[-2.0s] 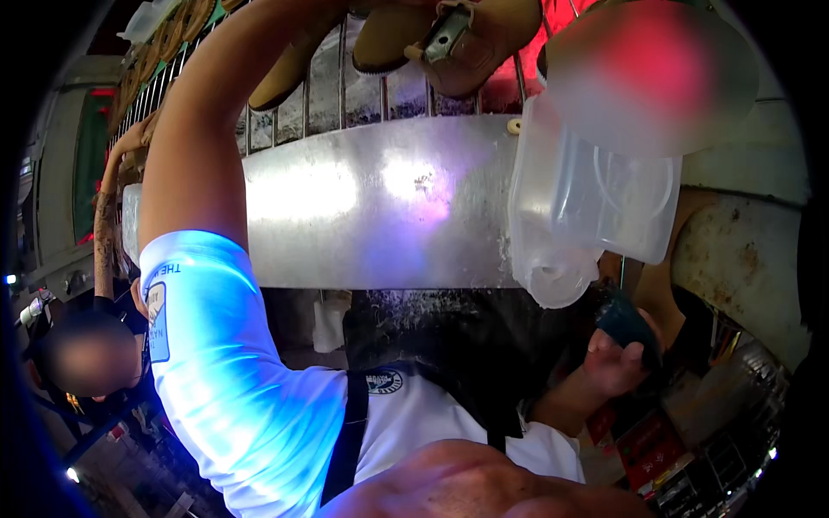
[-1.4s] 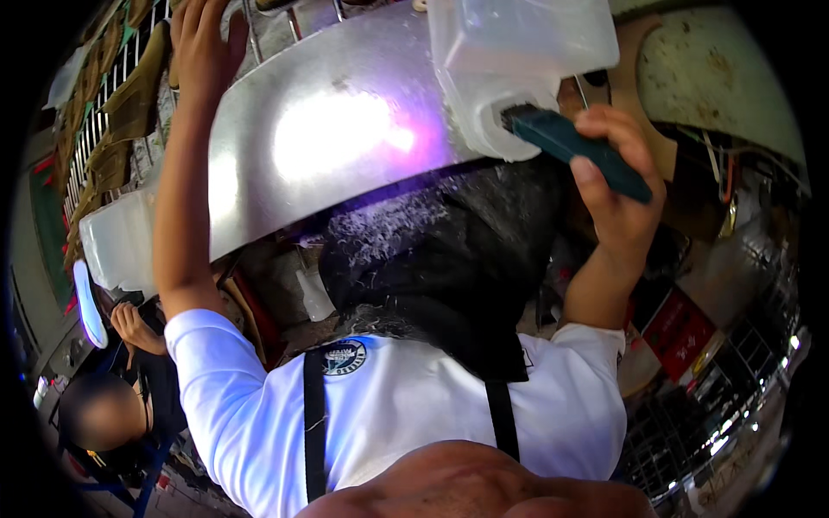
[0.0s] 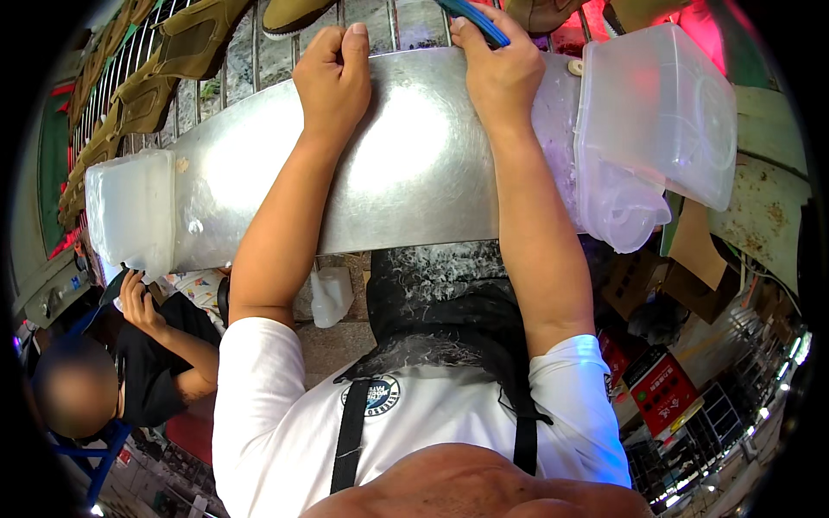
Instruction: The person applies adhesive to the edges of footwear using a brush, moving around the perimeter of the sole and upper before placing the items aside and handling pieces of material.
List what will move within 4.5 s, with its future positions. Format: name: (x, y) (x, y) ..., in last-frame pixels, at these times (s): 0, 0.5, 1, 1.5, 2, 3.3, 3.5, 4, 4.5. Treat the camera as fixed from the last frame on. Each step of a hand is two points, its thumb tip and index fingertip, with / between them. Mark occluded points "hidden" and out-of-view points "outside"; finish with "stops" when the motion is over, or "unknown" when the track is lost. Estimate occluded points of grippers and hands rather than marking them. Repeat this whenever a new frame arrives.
teal and blue glue brush: (474, 21) (491, 21) (502, 22) (516, 23) (505, 26) (656, 265) (653, 247) (663, 225) (673, 200)
left hand: (359, 27)/(356, 55) (359, 28)/(355, 55) (359, 28)/(358, 54) (360, 28)/(357, 55) (362, 26)/(355, 56) (310, 10)/(309, 41) (309, 10)/(305, 41) (301, 13)/(295, 35) (310, 17)/(298, 49)
right hand: (468, 26)/(474, 5) (478, 23)/(481, 10) (491, 22)/(495, 13) (506, 18)/(515, 21) (495, 24)/(502, 23) (648, 270)/(666, 259) (646, 256)/(654, 251) (654, 228)/(659, 217) (658, 226)/(667, 207)

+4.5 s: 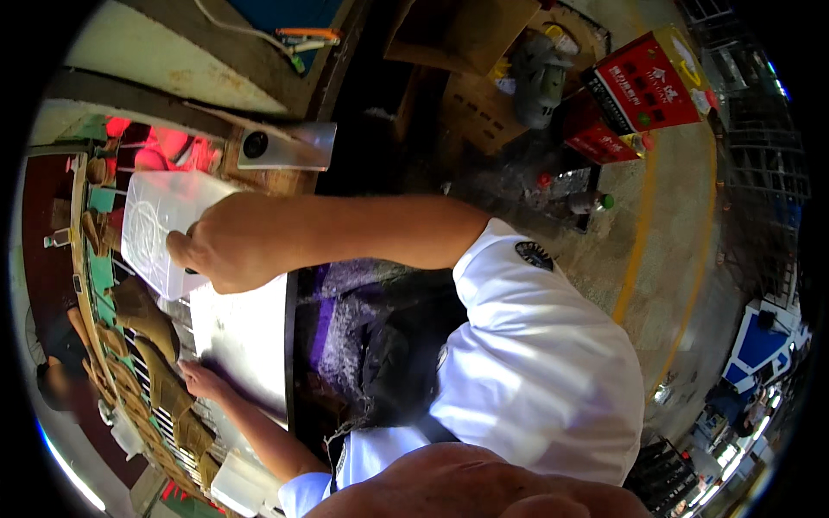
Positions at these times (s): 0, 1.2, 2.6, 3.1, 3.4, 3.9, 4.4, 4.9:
teal and blue glue brush: (190, 268) (209, 271) (216, 283) (216, 283) (218, 285) (217, 266) (235, 277) (268, 245)
tan suede ankle boot: (178, 444) (178, 444) (178, 444) (178, 444) (184, 429) (165, 457) (212, 410) (255, 399)
left hand: (179, 359)/(198, 367) (185, 364)/(205, 370) (184, 355)/(192, 359) (167, 406)/(156, 399) (190, 408)/(181, 410) (178, 437)/(163, 439) (216, 378)/(207, 361) (254, 388)/(231, 388)
right hand: (218, 265)/(210, 248) (223, 281)/(203, 257) (353, 211)/(341, 208) (216, 237)/(186, 221) (233, 245)/(205, 238) (231, 252)/(230, 224) (252, 260)/(236, 247) (285, 216)/(285, 215)

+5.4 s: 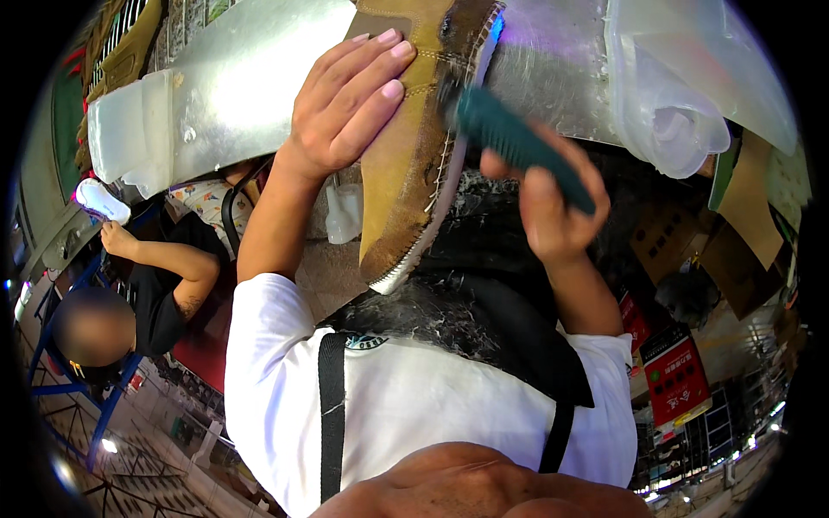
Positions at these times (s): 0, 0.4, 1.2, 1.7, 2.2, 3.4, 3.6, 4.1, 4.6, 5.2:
teal and blue glue brush: (521, 145) (566, 106) (579, 109) (598, 74) (551, 180) (578, 366) (608, 384) (680, 464) (754, 416) (785, 232)
tan suede ankle boot: (421, 136) (421, 130) (428, 117) (425, 119) (432, 143) (490, 225) (512, 231) (611, 201) (708, 100) (613, 6)
left hand: (400, 92)/(396, 78) (404, 94)/(407, 88) (409, 103)/(421, 101) (412, 103)/(424, 99) (409, 95)/(429, 91) (444, 94)/(491, 65) (451, 91)/(502, 54) (479, 68)/(555, 11) (504, 30)/outside (512, 5)/outside
right hand: (533, 179)/(517, 131) (550, 130)/(566, 93) (556, 114)/(573, 85) (569, 79)/(581, 48) (539, 196)/(552, 164) (569, 356)/(596, 318) (592, 375)/(619, 337) (677, 421)/(725, 395) unknown

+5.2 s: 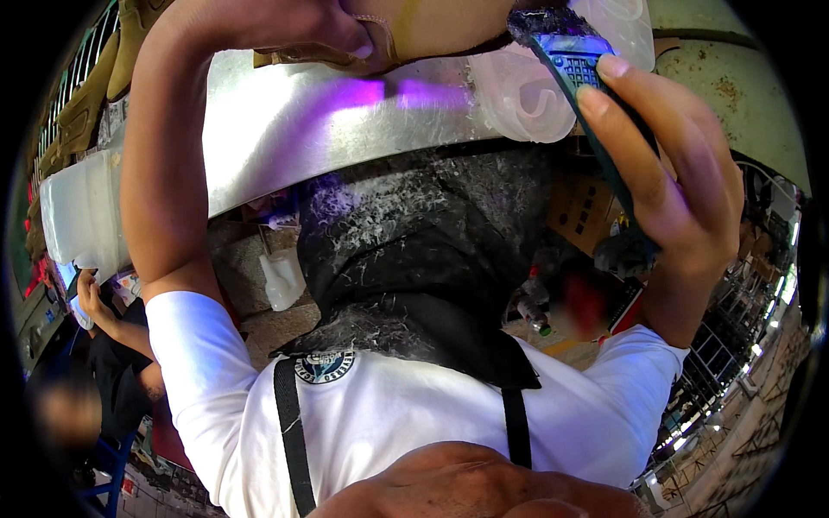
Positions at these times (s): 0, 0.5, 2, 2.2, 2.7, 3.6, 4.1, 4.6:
teal and blue glue brush: (589, 97) (538, 36) (541, 122) (592, 130) (576, 126) (602, 161) (560, 243) (545, 249)
tan suede ankle boot: (408, 31) (339, 49) (304, 59) (307, 54) (297, 62) (391, 180) (385, 181) (384, 181)
left hand: (375, 49)/outside (311, 83)/(323, 13) (278, 94)/(278, 21) (305, 98)/(263, 0) (289, 111)/(233, 26) (357, 175)/(356, 54) (359, 178)/(346, 54) (355, 167)/(347, 49)
right hand: (604, 140)/(594, 90) (524, 51)/(530, 5) (545, 140)/(539, 109) (587, 128)/(590, 119) (601, 129)/(592, 124) (604, 213)/(616, 150) (558, 257)/(567, 209) (549, 272)/(556, 215)

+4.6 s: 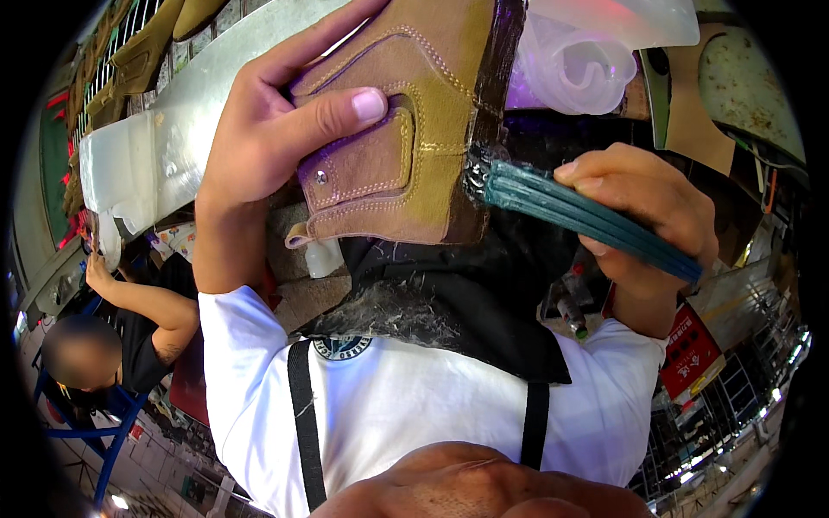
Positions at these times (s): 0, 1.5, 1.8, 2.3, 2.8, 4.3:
teal and blue glue brush: (583, 215) (605, 268) (659, 329) hidden hidden (641, 316)
tan suede ankle boot: (408, 129) (411, 129) (402, 112) (344, 89) (351, 168) (385, 152)
left hand: (371, 107)/(374, 4) (389, 42)/(389, 2) (336, 31)/(384, 25) (271, 89)/(349, 94) (326, 213)/(421, 218) (309, 87)/(325, 14)
right hand: (585, 242)/(596, 177) (616, 260)/(619, 195) (644, 250)/(636, 182) (742, 268)/(749, 188) (707, 263)/(699, 227) (662, 233)/(663, 142)

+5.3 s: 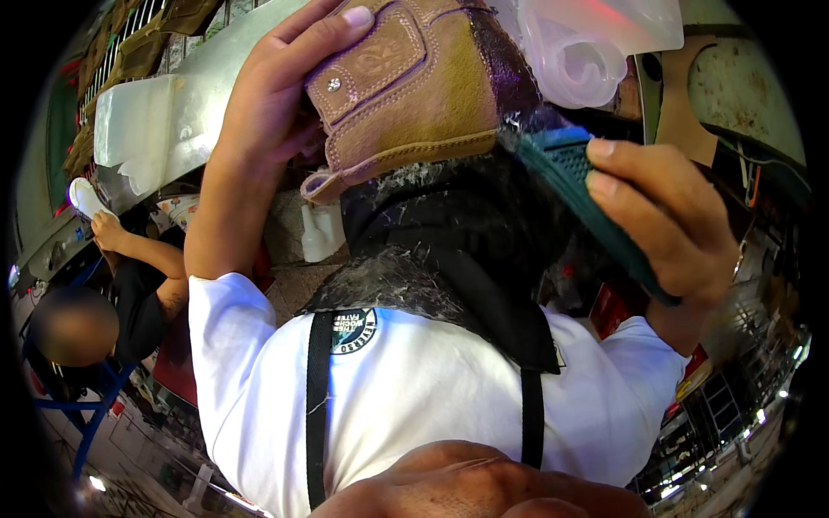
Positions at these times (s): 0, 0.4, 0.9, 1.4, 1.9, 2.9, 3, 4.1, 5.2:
teal and blue glue brush: (592, 201) (624, 164) (639, 140) (615, 85) (603, 71) stops
tan suede ankle boot: (417, 91) (366, 52) (246, 49) (263, 52) (285, 47) (292, 47) (294, 47) outside outside
left hand: (360, 12)/outside outside outside (263, 18)/outside (274, 20)/(243, 5) (289, 42)/(241, 33) (292, 43)/(241, 32) unknown
right hand: (595, 215)/(599, 178) (614, 175)/(629, 140) (633, 156)/(646, 126) (605, 101)/(625, 66) (601, 79)/(624, 46) outside outside unknown

